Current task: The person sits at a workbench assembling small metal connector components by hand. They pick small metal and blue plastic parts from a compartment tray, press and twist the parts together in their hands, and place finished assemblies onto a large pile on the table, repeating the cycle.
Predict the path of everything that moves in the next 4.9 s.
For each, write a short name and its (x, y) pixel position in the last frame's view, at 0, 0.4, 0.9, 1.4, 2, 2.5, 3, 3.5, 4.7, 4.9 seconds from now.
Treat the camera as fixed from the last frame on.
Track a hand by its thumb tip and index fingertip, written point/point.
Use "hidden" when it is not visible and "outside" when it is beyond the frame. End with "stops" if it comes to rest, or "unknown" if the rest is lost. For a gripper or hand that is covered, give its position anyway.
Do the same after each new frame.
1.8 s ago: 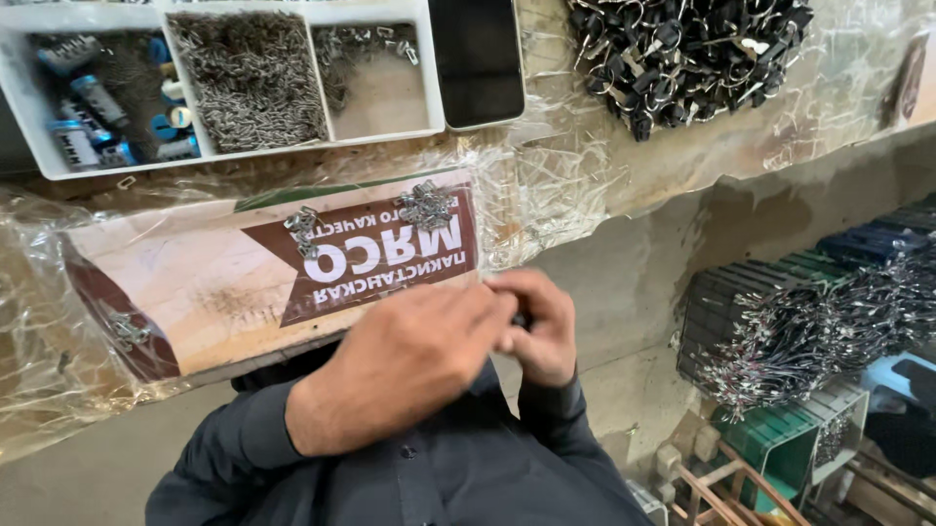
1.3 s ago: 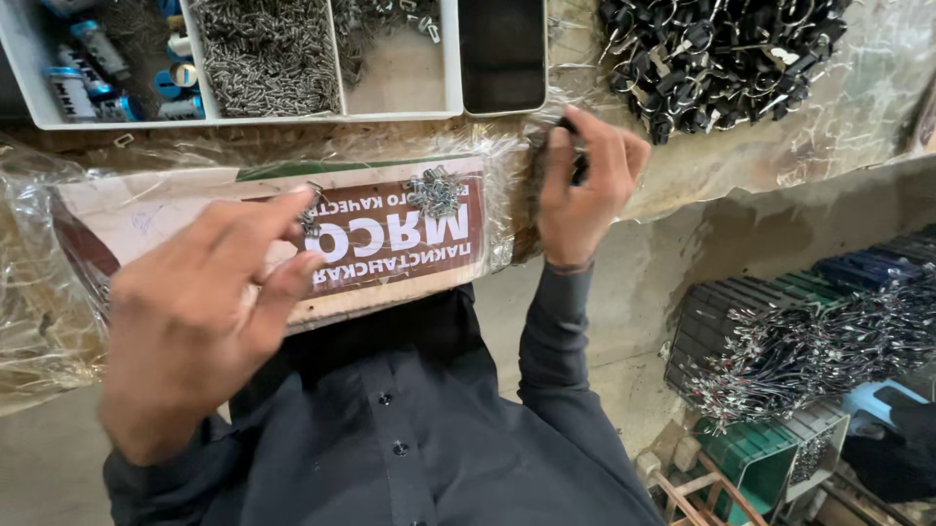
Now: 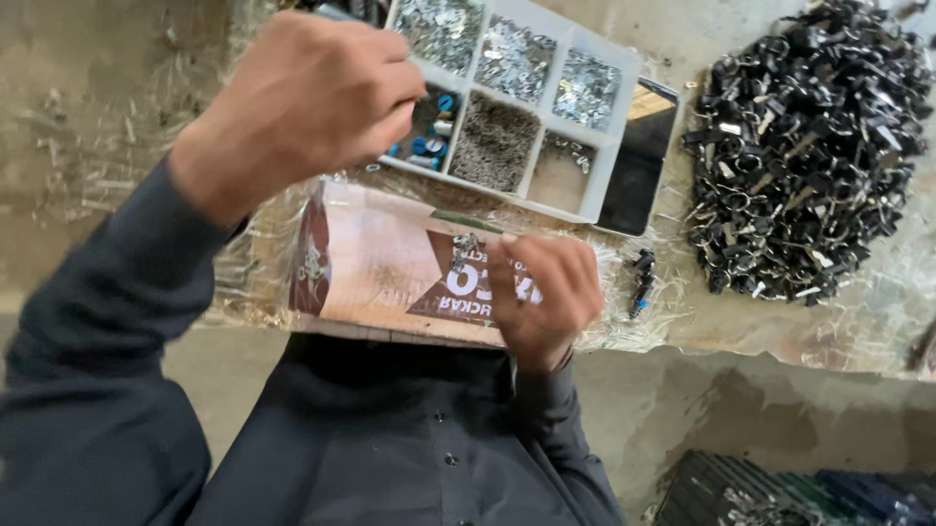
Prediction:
blue-capped slotted metal lock cylinder: hidden hidden (505, 218) (490, 171) (475, 120) (483, 131) stops
left hand: (408, 117)/(396, 100) (402, 94)/(395, 93) (459, 239)/(489, 180) (479, 215)/(517, 162) (475, 148)/(492, 97) (479, 153)/(493, 106) (479, 152)/(492, 105) (480, 146)/(490, 99) stops
right hand: (497, 255)/(513, 248) (496, 230)/(508, 224) (516, 211)/(518, 200) (505, 196)/(520, 191) (508, 148)/(530, 123) (516, 130)/(526, 118) (505, 141)/(503, 136) (497, 143)/(505, 121) (499, 142)/(500, 120) (514, 135)/(517, 114)

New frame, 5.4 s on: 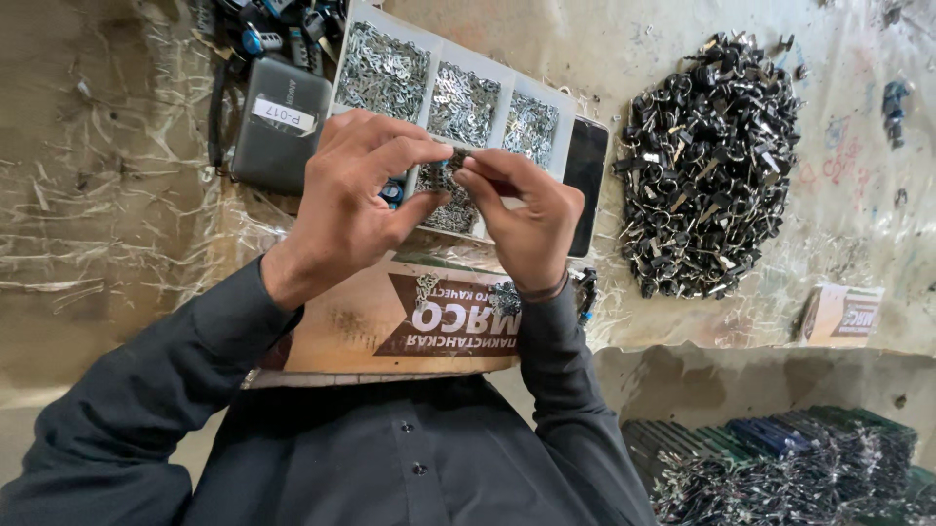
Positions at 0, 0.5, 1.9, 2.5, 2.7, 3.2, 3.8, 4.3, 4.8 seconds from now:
right hand: (465, 177)/(474, 162) (470, 184)/(482, 171) (460, 187)/(481, 184) (474, 181)/(493, 178) (469, 185)/(493, 181) (485, 171)/(514, 167) (473, 165)/(499, 171) (478, 172)/(499, 169) (488, 172)/(498, 160)

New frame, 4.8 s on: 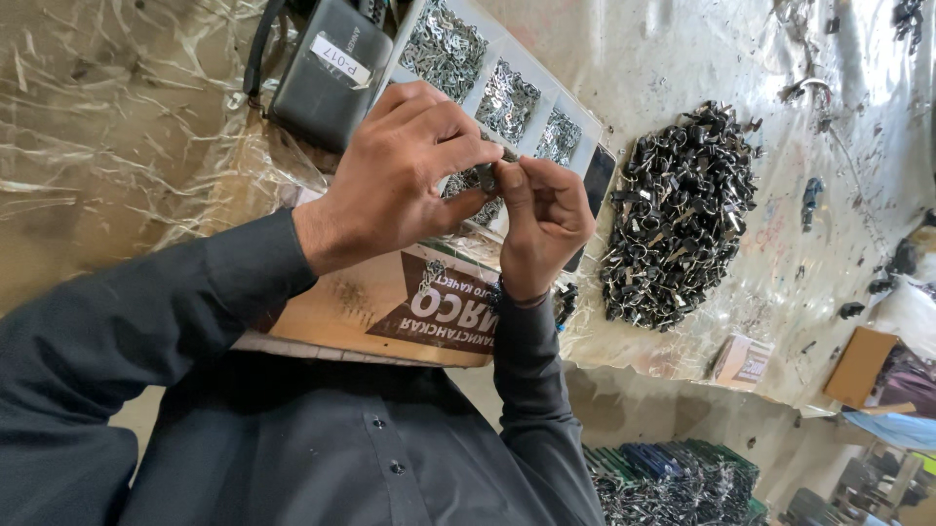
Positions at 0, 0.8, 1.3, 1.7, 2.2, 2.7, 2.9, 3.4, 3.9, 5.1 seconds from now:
blue-capped slotted metal lock cylinder: (487, 177) (480, 167) (483, 174) (487, 178) (484, 179) (485, 170) (482, 169) (481, 172) (481, 179) (394, 349)
left hand: (482, 190)/(492, 151) (472, 182)/(494, 142) (476, 189)/(494, 147) (481, 189)/(495, 149) (478, 188)/(494, 150) (481, 189)/(497, 141) (474, 190)/(493, 141) (478, 192)/(495, 146) (475, 201)/(492, 157) (390, 362)/(401, 331)
right hand: (513, 174)/(525, 166) (492, 171)/(500, 158) (507, 177)/(503, 176) (507, 170)/(496, 181) (498, 174)/(495, 178) (512, 172)/(499, 167) (505, 180)/(501, 168) (502, 178)/(512, 169) (532, 230)/(540, 194) (422, 381)/(482, 330)

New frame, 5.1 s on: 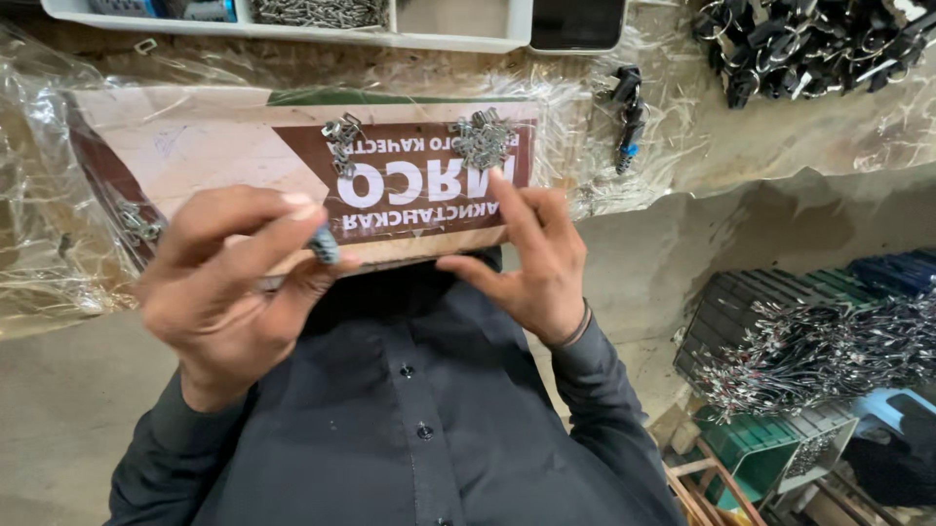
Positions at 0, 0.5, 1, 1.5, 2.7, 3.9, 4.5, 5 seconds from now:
blue-capped slotted metal lock cylinder: (323, 244) (388, 243) (406, 255) (418, 264) (257, 233) (387, 238) (395, 225) (405, 238)
left hand: (341, 259)/(305, 219) (393, 253)/(385, 210) (417, 266)/(404, 230) (423, 287)/(409, 236) (286, 250)/(227, 209) (392, 254)/(366, 211) (392, 252)/(369, 207) (403, 259)/(386, 213)
right hand: (448, 263)/(499, 176) (419, 259)/(465, 189) (474, 295)/(475, 289) (438, 253)/(444, 251) (356, 249)/(371, 172) (421, 242)/(426, 236) (426, 221)/(428, 216) (423, 233)/(426, 223)

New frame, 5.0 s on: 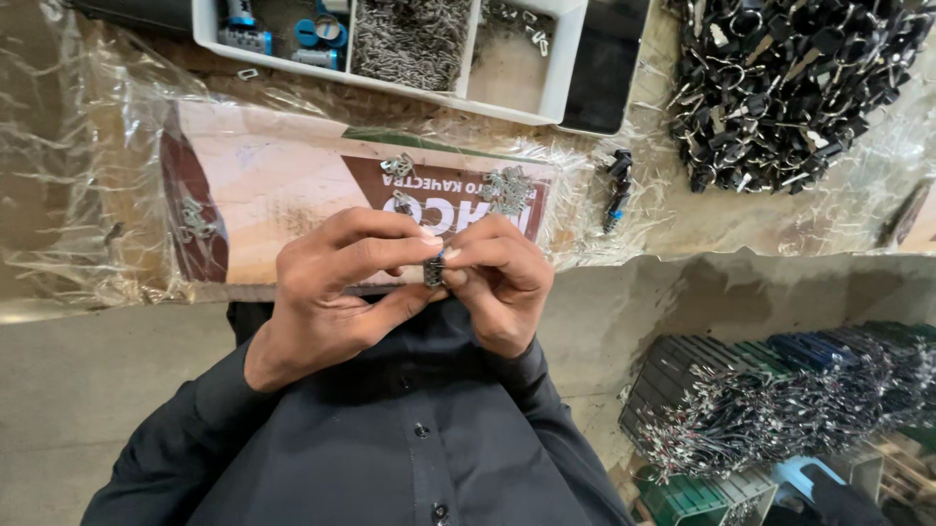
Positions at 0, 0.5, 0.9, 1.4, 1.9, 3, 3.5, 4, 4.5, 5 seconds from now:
blue-capped slotted metal lock cylinder: (434, 269) (434, 283) (363, 249) (400, 265) (424, 273) (438, 295) (441, 283) (441, 285) (439, 289) (426, 281)
left hand: (430, 287)/(430, 245) (430, 295)/(431, 261) (373, 264)/(348, 226) (400, 285)/(389, 242) (426, 286)/(421, 246) (434, 306)/(438, 274) (438, 292)/(443, 262) (438, 298)/(443, 266) (434, 302)/(440, 270) (419, 296)/(422, 255)
right hand: (446, 267)/(451, 258) (445, 281)/(456, 259) (390, 285)/(427, 226) (435, 306)/(435, 306) (450, 278)/(461, 269) (473, 274)/(493, 253) (436, 295)/(461, 259) (437, 292)/(487, 235) (472, 282)/(481, 268) (444, 281)/(448, 268)

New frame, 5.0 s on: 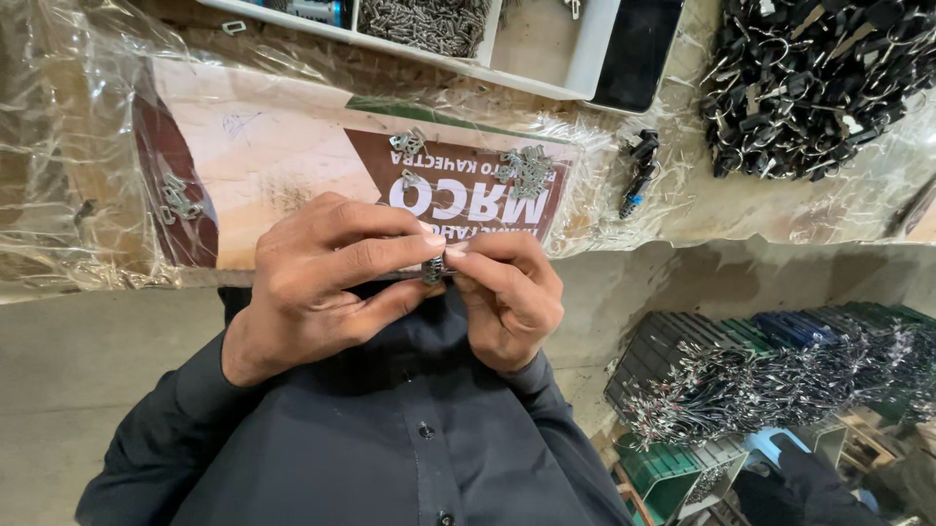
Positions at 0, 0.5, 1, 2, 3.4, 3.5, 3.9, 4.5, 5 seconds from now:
blue-capped slotted metal lock cylinder: (433, 267) (443, 269) (449, 268) hidden (432, 253) (429, 249) (426, 252) (430, 258) (430, 270)
left hand: (425, 284)/(432, 243) (433, 283)/(445, 242) (432, 279)/(446, 241) (433, 273)/(448, 240) (427, 269)/(430, 226) (426, 266)/(424, 223) (419, 265)/(422, 226) (421, 268)/(423, 228) (422, 276)/(421, 248)
right hand: (451, 266)/(457, 254) (464, 264)/(467, 251) (465, 263)/(470, 250) (471, 294)/(455, 239) (457, 250)/(472, 247) (455, 246)/(469, 243) (448, 281)/(461, 274) (442, 256)/(449, 249) (437, 283)/(448, 260)

